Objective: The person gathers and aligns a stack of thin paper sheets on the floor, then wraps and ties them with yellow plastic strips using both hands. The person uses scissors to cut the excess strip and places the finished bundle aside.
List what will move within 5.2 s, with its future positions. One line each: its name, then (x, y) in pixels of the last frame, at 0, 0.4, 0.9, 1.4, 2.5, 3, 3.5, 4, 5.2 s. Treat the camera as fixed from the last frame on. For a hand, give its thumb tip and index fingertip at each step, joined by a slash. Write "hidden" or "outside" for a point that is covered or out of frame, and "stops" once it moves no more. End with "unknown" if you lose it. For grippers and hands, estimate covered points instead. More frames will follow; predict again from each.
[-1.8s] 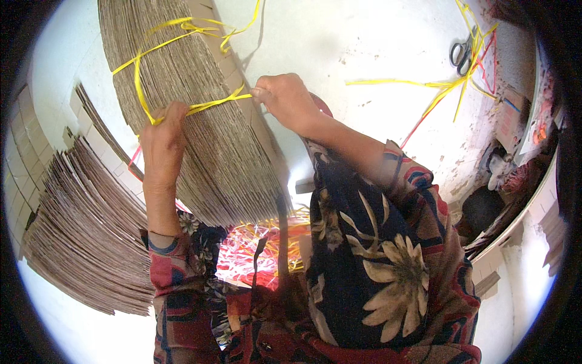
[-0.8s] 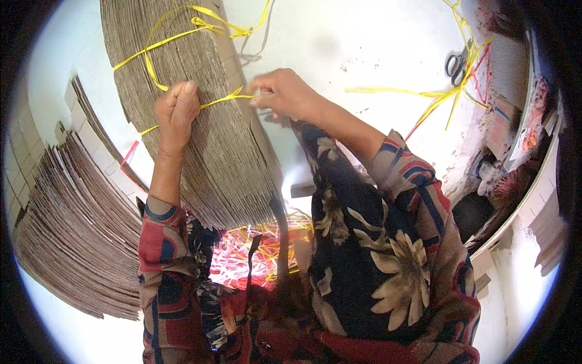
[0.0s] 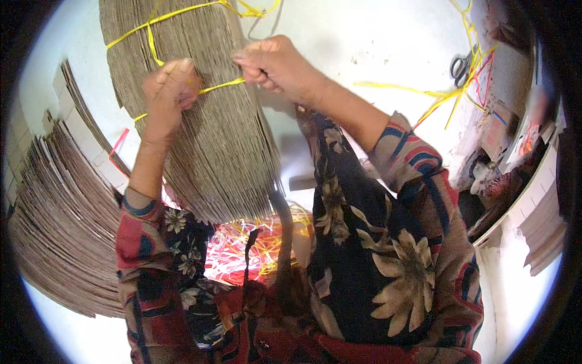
yellow plastic tying strip: (223, 85) (226, 83) (224, 83) (226, 80) (223, 37) (225, 37) (234, 32) (235, 36) (225, 36)
left hand: (186, 60)/(184, 86) (198, 61)/(195, 86) (194, 63)/(190, 88) (197, 57)/(195, 82) outside outside (241, 33)/(237, 31) (232, 22)/(238, 15) (215, 46)/(212, 23)
right hand: (233, 58)/(255, 76) (304, 52)/(286, 53) (243, 77)/(253, 68) (253, 44)/(265, 73) (247, 10)/(253, 27) (262, 13)/(251, 19) (259, 23)/(248, 22) (251, 19)/(249, 19) (358, 18)/(354, 7)

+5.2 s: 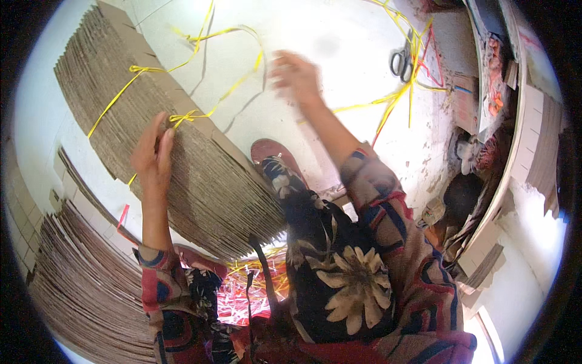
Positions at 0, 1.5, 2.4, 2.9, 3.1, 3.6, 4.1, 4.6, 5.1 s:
black-handled scissors: (403, 59) (287, 128) (216, 135) (217, 122) (206, 99) (184, 92) (194, 92) (279, 51) (343, 83)
loose length of yellow plastic strip: hidden hidden (249, 29) (249, 29) (249, 29) (249, 29) (248, 30) (265, 13) (357, 20)
left hand: (170, 136)/(163, 118) (182, 135)/(147, 114) (185, 138)/(148, 117) (183, 138)/(147, 117) (185, 138)/(149, 117) (185, 138)/(149, 116) (184, 140)/(149, 118) (187, 140)/(152, 117) (123, 175)/(99, 170)
right hand: (281, 65)/(276, 56) (296, 124)/(287, 119) (215, 138)/(229, 140) (215, 123)/(228, 129) (199, 97)/(209, 105) (174, 90)/(189, 98) (184, 83)/(197, 98) (276, 43)/(280, 54) (279, 81)/(284, 63)

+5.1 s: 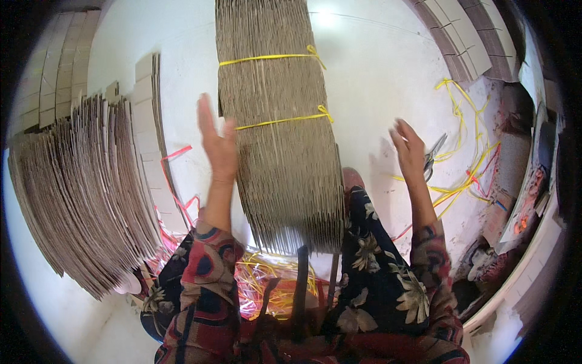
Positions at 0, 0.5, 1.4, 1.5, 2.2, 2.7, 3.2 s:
bundle of brown cardboard sheets: (280, 114) (265, 112) hidden hidden hidden hidden hidden
left hand: (233, 119)/(206, 98) (240, 125)/(220, 105) unknown
right hand: (391, 132)/(398, 120) (323, 79)/(313, 82) unknown

